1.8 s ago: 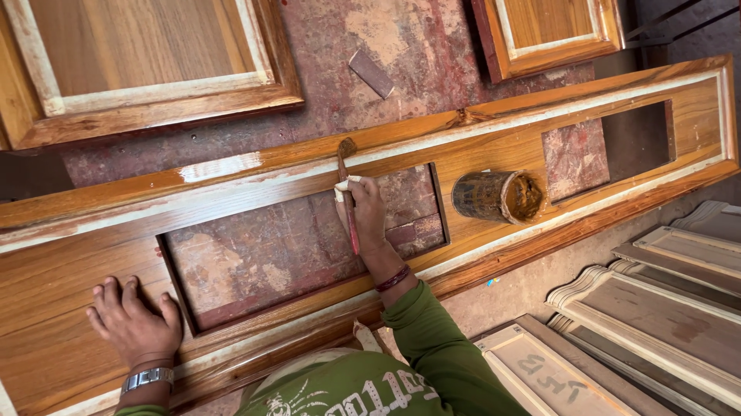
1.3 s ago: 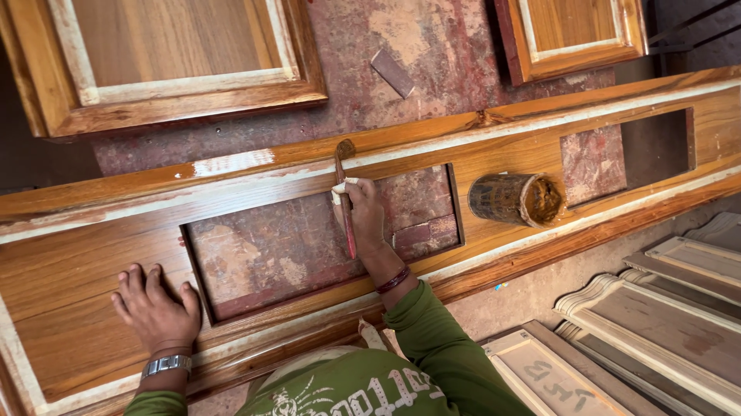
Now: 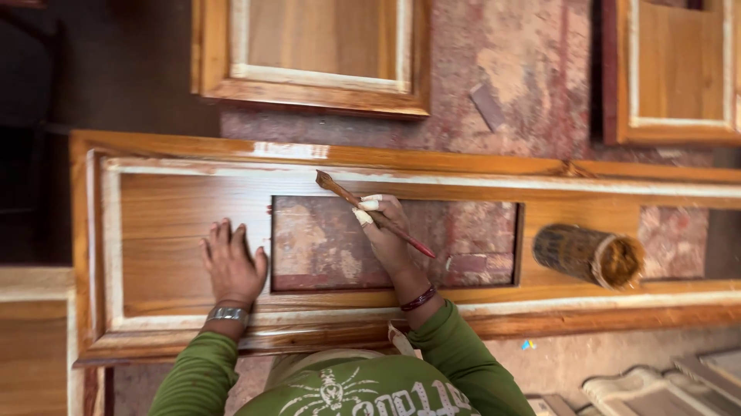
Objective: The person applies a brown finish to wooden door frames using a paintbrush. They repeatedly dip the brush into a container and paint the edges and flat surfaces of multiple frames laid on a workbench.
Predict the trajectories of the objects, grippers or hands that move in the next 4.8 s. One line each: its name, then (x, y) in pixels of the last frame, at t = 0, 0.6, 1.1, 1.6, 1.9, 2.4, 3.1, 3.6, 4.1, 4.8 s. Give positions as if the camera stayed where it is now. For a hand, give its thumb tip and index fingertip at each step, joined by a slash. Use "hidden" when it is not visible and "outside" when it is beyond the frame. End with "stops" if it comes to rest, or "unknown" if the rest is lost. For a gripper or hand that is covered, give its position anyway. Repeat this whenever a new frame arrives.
paintbrush with red-tipped handle: (374, 215) (253, 198) (219, 179) (247, 192) (236, 187) (286, 197) (348, 203) (385, 209) (423, 212) (522, 267)
right hand: (357, 214)/(363, 207) (240, 205)/(236, 192) (204, 187)/(199, 174) (231, 198)/(228, 187) (230, 195)/(222, 182) (281, 201)/(277, 189) (342, 208)/(342, 195) (380, 211)/(383, 200) (417, 213)/(420, 202) (509, 256)/(518, 252)

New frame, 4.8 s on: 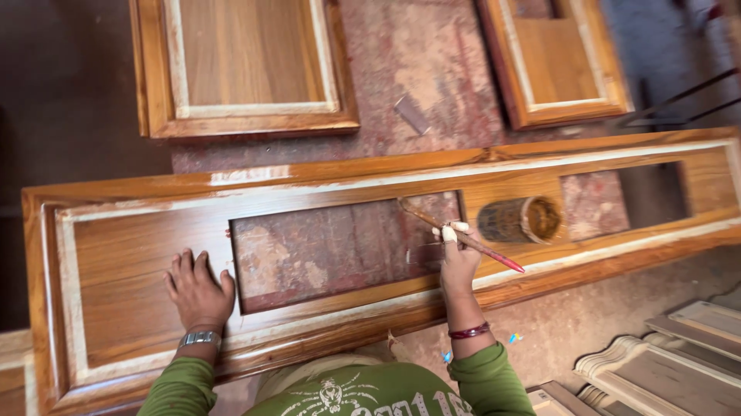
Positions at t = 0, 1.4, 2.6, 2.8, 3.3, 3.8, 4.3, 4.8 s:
paintbrush with red-tipped handle: (460, 237) (592, 225) (627, 258) (637, 264) (536, 222) (285, 286) (139, 354) (121, 360)
left hand: (224, 273)/(203, 253) (287, 322)/(276, 312) (319, 320)/(310, 305) (317, 327)/(310, 311) (275, 390)/(268, 377) outside outside outside
right hand: (447, 229)/(453, 225) (569, 229)/(572, 226) (621, 263)/(623, 252) (627, 269)/(632, 255) (541, 219)/(534, 214) (292, 283)/(286, 276) (132, 363)/(130, 354) (111, 373)/(110, 364)

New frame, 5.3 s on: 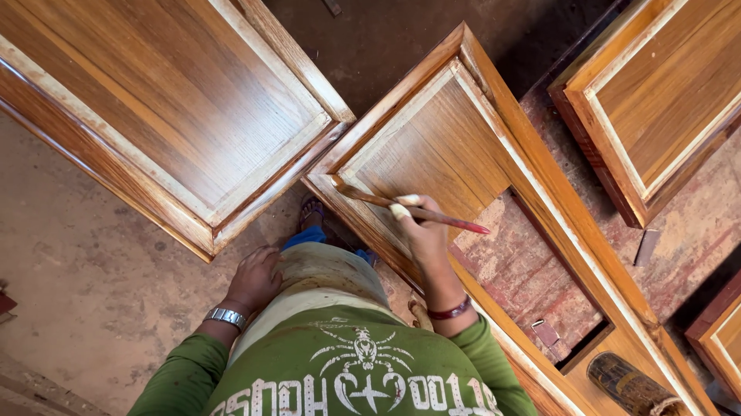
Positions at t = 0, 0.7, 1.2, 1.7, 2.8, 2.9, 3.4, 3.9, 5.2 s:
paintbrush with red-tipped handle: (410, 209) (389, 209) (379, 209) (383, 214) (411, 226) (418, 235) (456, 269) (429, 218) (494, 288)
left hand: (281, 273)/(280, 255) (275, 271)/(274, 257) (272, 272)/(272, 259) (274, 273)/(273, 258) (278, 275)/(280, 257) (280, 275)/(282, 257) (291, 275)/(294, 260) (292, 278)/(296, 264) (336, 289)/(341, 276)
right hand: (397, 211)/(401, 205) (367, 204)/(376, 200) (358, 204)/(369, 202) (360, 206)/(370, 205) (391, 223)/(401, 220) (398, 231)/(409, 228) (435, 261)/(442, 258) (415, 220)/(418, 218) (483, 288)/(483, 287)

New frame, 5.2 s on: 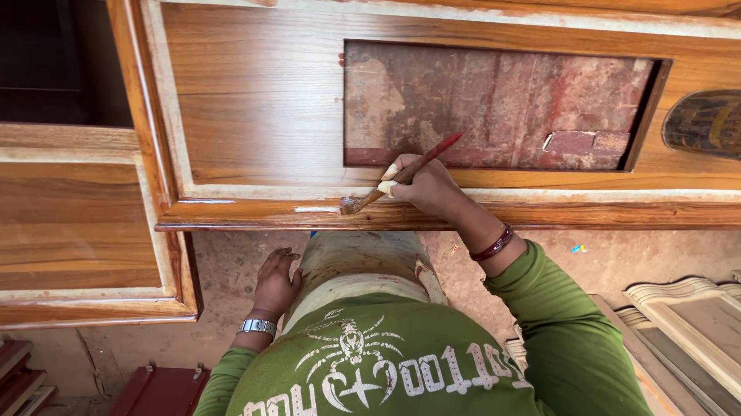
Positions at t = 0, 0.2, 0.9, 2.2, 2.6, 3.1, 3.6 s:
paintbrush with red-tipped handle: (401, 177) (425, 170) (401, 166) (230, 210) (249, 231) (528, 301) (591, 359)
left hand: (299, 271)/(297, 257) (305, 267)/(302, 254) (304, 267)/(301, 255) (269, 282)/(263, 268) (261, 291)/(252, 276) (341, 289)/(339, 278) (373, 308)/(372, 296)
right hand: (383, 189)/(390, 184) (405, 183)/(410, 179) (384, 184)/(385, 176) (227, 223)/(208, 216) (246, 241)/(230, 233) (506, 297)/(508, 287) (581, 350)/(579, 342)

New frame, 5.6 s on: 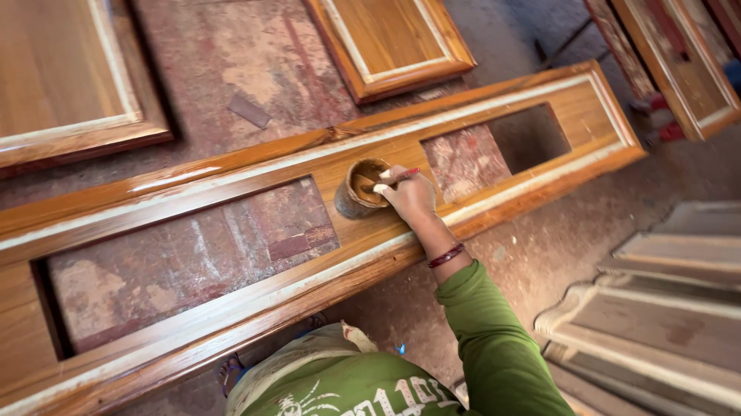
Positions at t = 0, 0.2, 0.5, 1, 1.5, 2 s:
paintbrush with red-tipped handle: (389, 180) (383, 177) (387, 168) (411, 177) (423, 193) (448, 182)
left hand: (229, 392)/(228, 397) (230, 398)/(230, 402) outside outside outside outside
right hand: (377, 188)/(388, 178) (372, 189)/(381, 176) (371, 183)/(378, 173) (399, 186)/(405, 181) (419, 204)/(416, 192) (434, 187)/(435, 178)

